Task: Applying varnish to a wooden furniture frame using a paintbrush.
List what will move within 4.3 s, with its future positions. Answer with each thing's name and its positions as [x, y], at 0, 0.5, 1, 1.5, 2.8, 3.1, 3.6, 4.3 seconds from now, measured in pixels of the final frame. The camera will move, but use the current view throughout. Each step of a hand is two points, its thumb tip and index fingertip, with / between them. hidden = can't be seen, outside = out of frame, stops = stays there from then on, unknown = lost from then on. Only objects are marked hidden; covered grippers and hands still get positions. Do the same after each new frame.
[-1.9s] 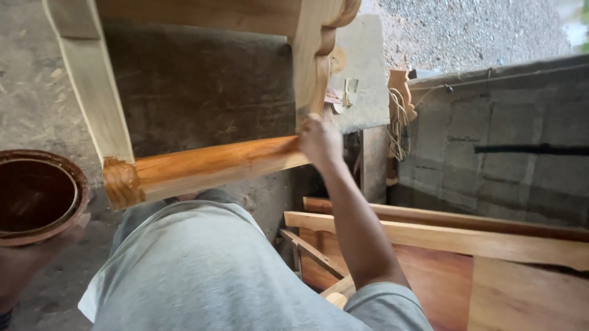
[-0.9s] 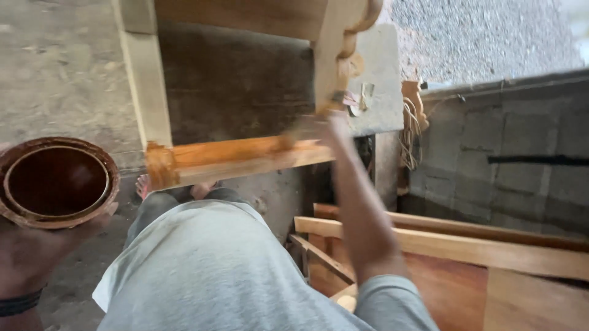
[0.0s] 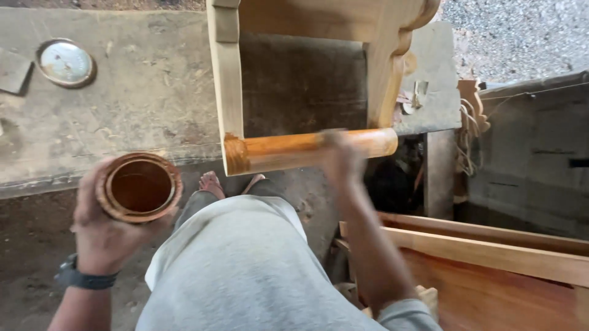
open varnish can: [140, 188] [156, 207] [216, 214] [281, 228] [201, 224] [180, 219] [187, 215] [168, 213]
yellow-handled paintbrush: [333, 140] [388, 143] [389, 154] [334, 217] [383, 166] [271, 183] [280, 191] [306, 174]
left hand: [172, 212]/[115, 160] [189, 221]/[130, 180] [238, 238]/[199, 191] [286, 247]/[277, 205] [222, 247]/[193, 197] [197, 246]/[165, 191] [201, 241]/[171, 187] [185, 241]/[154, 185]
right hand: [328, 147]/[324, 142] [371, 141]/[372, 155] [368, 153]/[363, 163] [321, 226]/[328, 211] [372, 157]/[373, 152] [277, 185]/[275, 180] [284, 187]/[284, 179] [301, 183]/[300, 172]

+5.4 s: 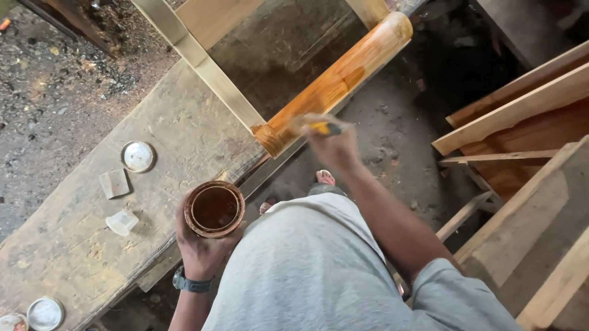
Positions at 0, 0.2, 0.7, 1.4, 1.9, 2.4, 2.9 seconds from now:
open varnish can: [214, 209] [209, 213] [195, 222] [187, 227] [186, 219] [197, 205] [205, 196]
yellow-handled paintbrush: [315, 127] [328, 112] [307, 124] [327, 106] [343, 123] [313, 149] [382, 96]
left hand: [238, 224]/[194, 191] [234, 228]/[187, 196] [221, 237]/[172, 205] [213, 243]/[165, 211] [215, 235]/[165, 202] [225, 221]/[177, 186] [233, 213]/[186, 177]
right hand: [304, 126]/[306, 119] [311, 118]/[315, 112] [298, 123]/[300, 121] [311, 110]/[308, 108] [330, 122]/[331, 119] [324, 163]/[326, 151] [366, 104]/[367, 94]

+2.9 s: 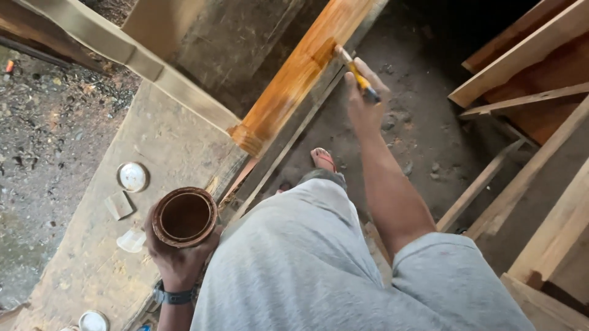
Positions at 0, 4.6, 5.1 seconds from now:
yellow-handled paintbrush: [355, 73] [375, 17] [364, 26]
right hand: [338, 85]/[340, 73] [366, 19]/[362, 2] [358, 24]/[348, 10]

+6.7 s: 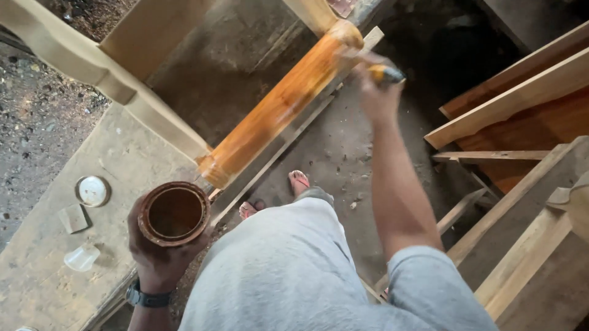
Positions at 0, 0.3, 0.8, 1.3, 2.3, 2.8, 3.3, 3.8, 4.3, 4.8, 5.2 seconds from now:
open varnish can: [175, 213] [149, 231] [142, 224] [159, 231] [162, 228] [158, 236] [187, 236] [183, 230] [166, 235] [170, 233] [209, 231]
yellow-handled paintbrush: [370, 68] [262, 167] [270, 137] [254, 128] [310, 75] [283, 83] [231, 96] [283, 83] [306, 104] [309, 176] [270, 234]
left hand: [207, 223]/[152, 197] [175, 247]/[117, 218] [157, 247]/[105, 215] [166, 255]/[113, 224] [166, 254]/[114, 224] [161, 254]/[121, 225] [186, 251]/[136, 229] [179, 250]/[124, 228] [164, 262]/[112, 232] [171, 265]/[128, 230] [218, 270]/[198, 229]
right hand: [357, 70]/[351, 66] [266, 171]/[266, 143] [274, 152]/[260, 136] [252, 130]/[254, 125] [291, 85]/[288, 83] [290, 85]/[290, 92] [242, 103]/[248, 102] [276, 85]/[285, 79] [283, 110]/[286, 102] [303, 173]/[310, 173] [270, 221]/[284, 235]

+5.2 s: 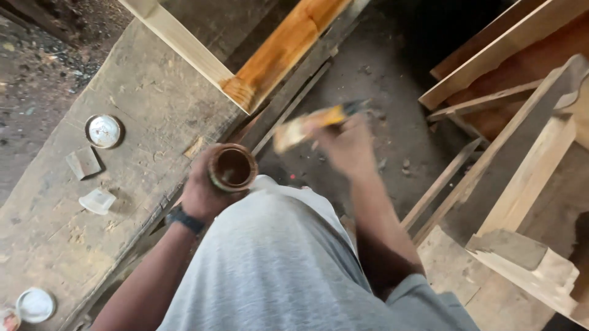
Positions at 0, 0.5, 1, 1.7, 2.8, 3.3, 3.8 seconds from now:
open varnish can: [233, 167] [288, 186] [187, 152] [139, 187] hidden [148, 184] [148, 184]
yellow-handled paintbrush: [318, 122] [381, 144] [256, 103] [111, 168] hidden hidden [125, 156]
wooden furniture frame with rounded rail: [290, 41] [290, 41] [290, 41] [290, 41] [299, 36] [319, 43] [339, 78]
left hand: [254, 189]/[231, 148] [310, 214]/[286, 165] [199, 166]/[144, 148] [147, 172]/[94, 176] [134, 35]/[165, 37] [174, 47]/[179, 53] [162, 91]/[203, 83]
right hand: [312, 118]/[327, 131] [381, 140]/[382, 145] [268, 102]/[266, 95] [171, 142]/[183, 142] outside outside outside

